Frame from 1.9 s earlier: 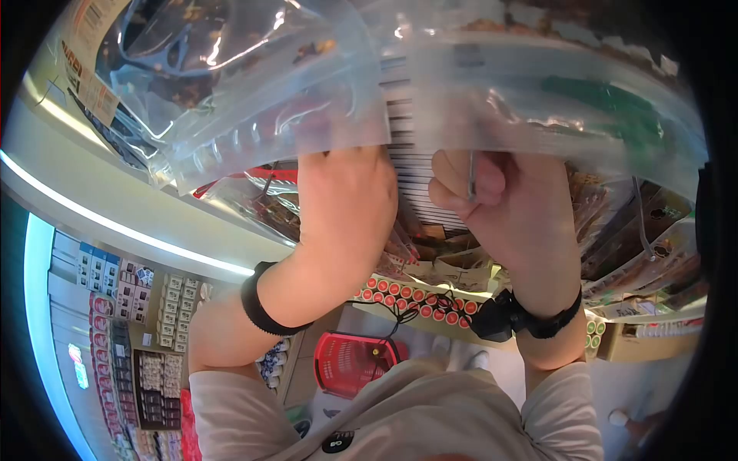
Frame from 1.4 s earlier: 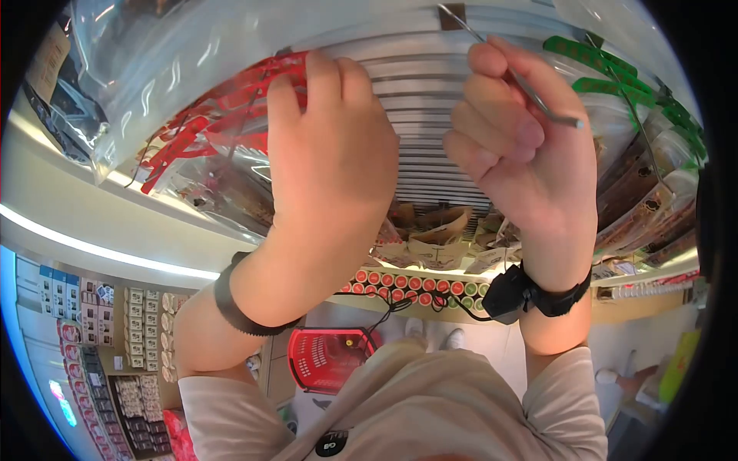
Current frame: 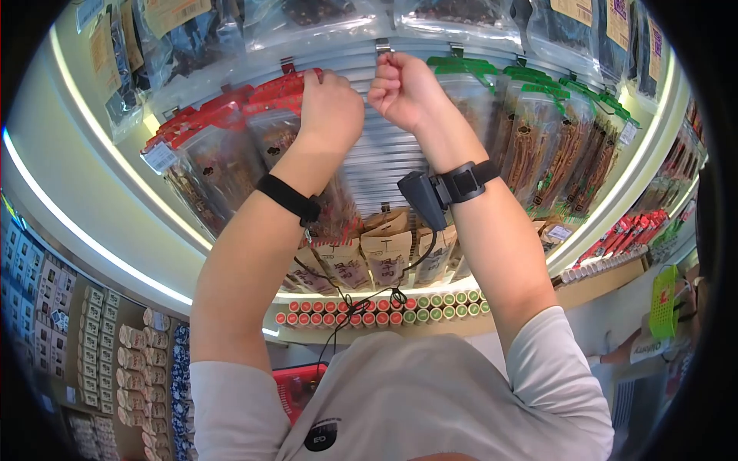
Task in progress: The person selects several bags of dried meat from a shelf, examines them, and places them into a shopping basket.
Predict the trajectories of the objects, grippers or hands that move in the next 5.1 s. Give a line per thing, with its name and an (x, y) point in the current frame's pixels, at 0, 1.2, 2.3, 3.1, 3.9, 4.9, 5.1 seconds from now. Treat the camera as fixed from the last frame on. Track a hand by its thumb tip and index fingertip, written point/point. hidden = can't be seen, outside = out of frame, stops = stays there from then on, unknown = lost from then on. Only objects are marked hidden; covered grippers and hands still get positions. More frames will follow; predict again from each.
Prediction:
metal display hook: (386, 55) (386, 65) (388, 66) (371, 58) (382, 60) stops
left hand: (349, 110)/(341, 102) (352, 122)/(344, 115) (377, 156)/(367, 143) (390, 173)/(379, 158) (387, 184)/(375, 172) (381, 213)/(371, 198) (382, 210)/(375, 202)
right hand: (387, 56)/(386, 60) (390, 67)/(387, 79) (382, 75)/(390, 95) (373, 58)/(394, 74) (375, 58)/(393, 78) (377, 65)/(388, 84) (373, 60)/(386, 78)

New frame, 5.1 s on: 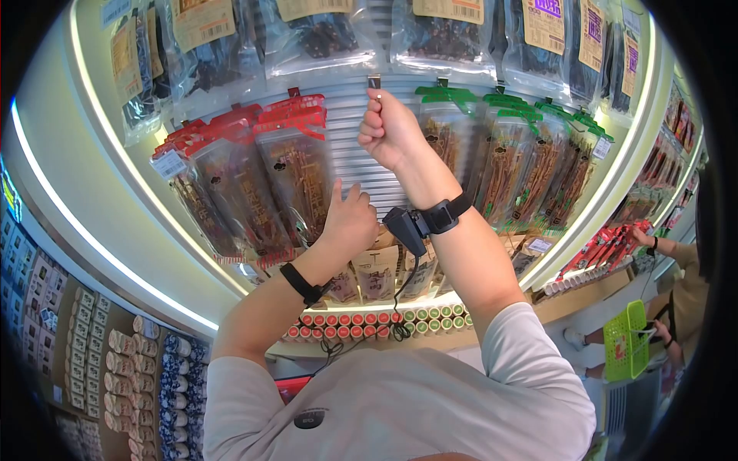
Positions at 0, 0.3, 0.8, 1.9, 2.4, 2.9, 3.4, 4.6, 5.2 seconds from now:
left hand: (373, 222)/(367, 215) (371, 227)/(362, 216) (368, 230)/(359, 218) (393, 253)/(385, 239) (399, 273)/(390, 257) (401, 210)/(399, 182) (379, 117)/(356, 98) (390, 152)/(371, 125) (360, 357)/(352, 344)
right hand: (371, 91)/(381, 107) (362, 106)/(371, 126) (364, 110)/(372, 129) (362, 97)/(376, 111) (363, 103)/(372, 127) (417, 153)/(426, 183) (514, 236)/(512, 257) (472, 279)/(476, 292) (424, 307)/(434, 319)

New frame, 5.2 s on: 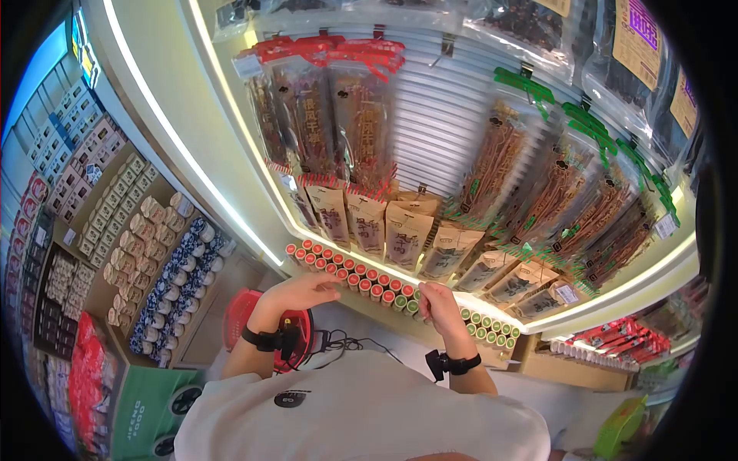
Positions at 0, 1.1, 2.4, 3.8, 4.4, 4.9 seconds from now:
clear red-striped bag of dried meat: hidden hidden (290, 332) (267, 331) (272, 332) (282, 323)
left hand: (338, 296)/(340, 283) (279, 367)/(282, 352) (284, 343)/(283, 344) (267, 336)/(265, 333) stops
right hand: (423, 283)/(425, 300) (298, 281)/(302, 292) (298, 328)/(299, 326) (273, 329)/(268, 320) (275, 333)/(268, 318) (277, 318)/(279, 316)

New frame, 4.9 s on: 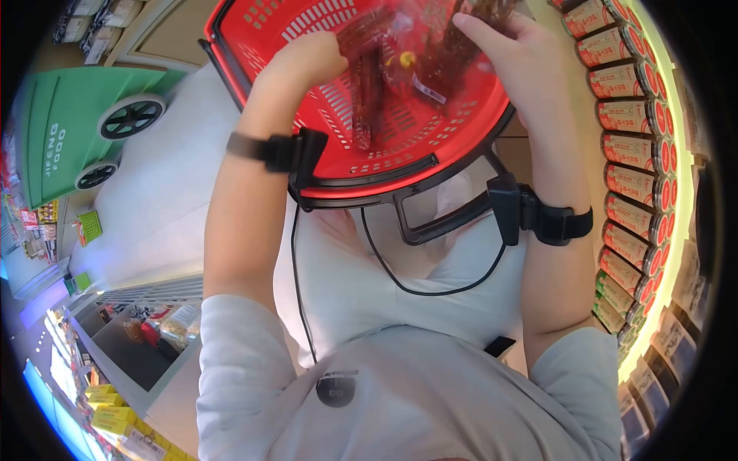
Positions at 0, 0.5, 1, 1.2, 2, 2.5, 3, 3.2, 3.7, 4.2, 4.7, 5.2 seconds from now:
clear red-striped bag of dried meat: (452, 52) (448, 57) (425, 34) hidden hidden hidden hidden hidden hidden hidden hidden hidden
bunch of red-striped dried meat bags: (367, 98) (367, 98) (367, 98) (367, 98) (367, 98) (367, 98) (369, 78) (376, 67) outside (299, 93) (248, 131) (298, 78)
left hand: (342, 65)/(333, 52) (356, 98)/(342, 93) (382, 108)/(379, 99) (406, 108)/(432, 97) unknown
right hand: (464, 19)/(466, 22) (473, 5)/outside (449, 16)/(454, 21) (456, 1)/outside (428, 77)/(436, 74) (451, 81)/(453, 89) (448, 79)/(449, 77) (450, 75)/(454, 85) (423, 18)/(441, 13) (409, 37)/outside (391, 56)/outside (389, 42)/outside

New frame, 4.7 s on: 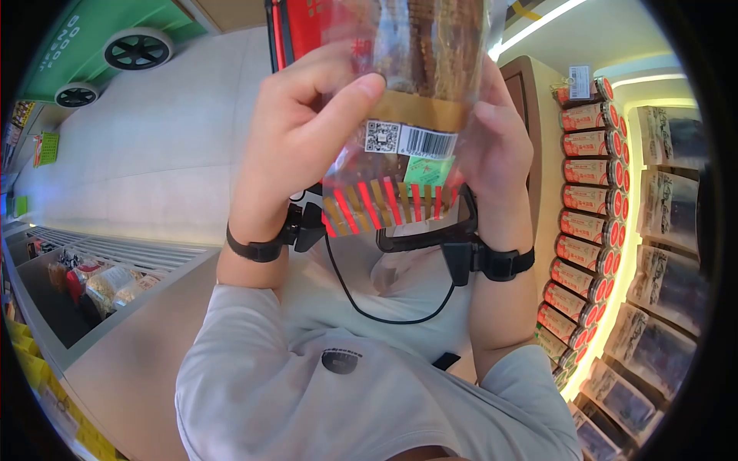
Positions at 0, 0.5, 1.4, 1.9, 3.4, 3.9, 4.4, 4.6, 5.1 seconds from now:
bunch of red-striped dried meat bags: (413, 98) (461, 95) (472, 88) (439, 74) (467, 37) (543, 106) (574, 96) (596, 113) (610, 150)
clear red-striped bag of dried meat: (380, 62) (380, 62) (380, 62) (380, 62) (380, 62) (380, 62) (384, 63) (385, 59) outside
left hand: (372, 87)/(347, 122) (394, 130)/(374, 122) (434, 108)/(420, 18) (439, 80)/(423, 42) (435, 144)/(384, 11) outside (409, 72)/(402, 64) (406, 59)/(400, 59) outside
right hand: (482, 103)/(459, 40) (495, 97)/(451, 45) (537, 92)/(502, 51) (469, 91)/(449, 58) (468, 130)/(473, 63) (566, 142)/(522, 94) (599, 154)/(559, 106) (604, 175)/(566, 122) (635, 176)/(602, 96)

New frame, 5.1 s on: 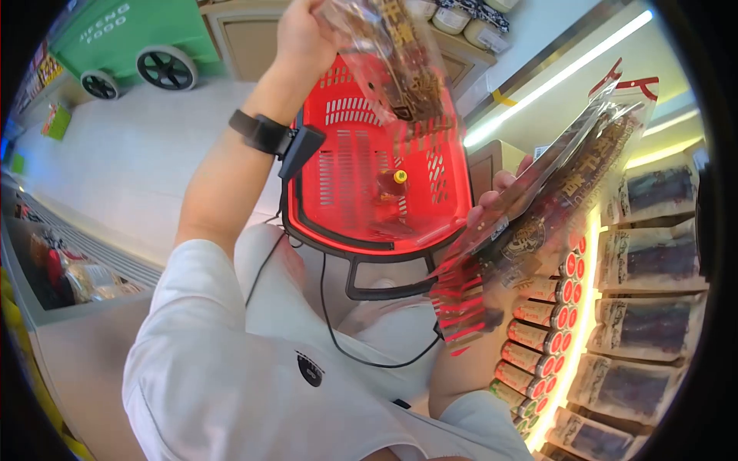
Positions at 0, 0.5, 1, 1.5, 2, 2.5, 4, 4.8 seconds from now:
bunch of red-striped dried meat bags: (542, 213) (521, 206) (466, 232) (469, 230) (472, 224) (484, 231) (500, 148) (412, 101)
clear red-striped bag of dried meat: (392, 63) (273, 123) (251, 212) (266, 211) (260, 218) (291, 158) (343, 172) (343, 172)
left hand: outside (211, 2)/outside (173, 161)/(176, 164) (183, 174)/(186, 175) (183, 176)/(185, 176) (208, 82)/(214, 81) (466, 86)/(470, 99) (429, 64)/(435, 61)
right hand: (561, 229)/(531, 171) (527, 217)/(501, 161) (503, 190)/(450, 148) (489, 171)/(455, 144) (504, 185)/(466, 148) (519, 188)/(481, 153) (495, 175)/(495, 148) (442, 157)/(489, 144)

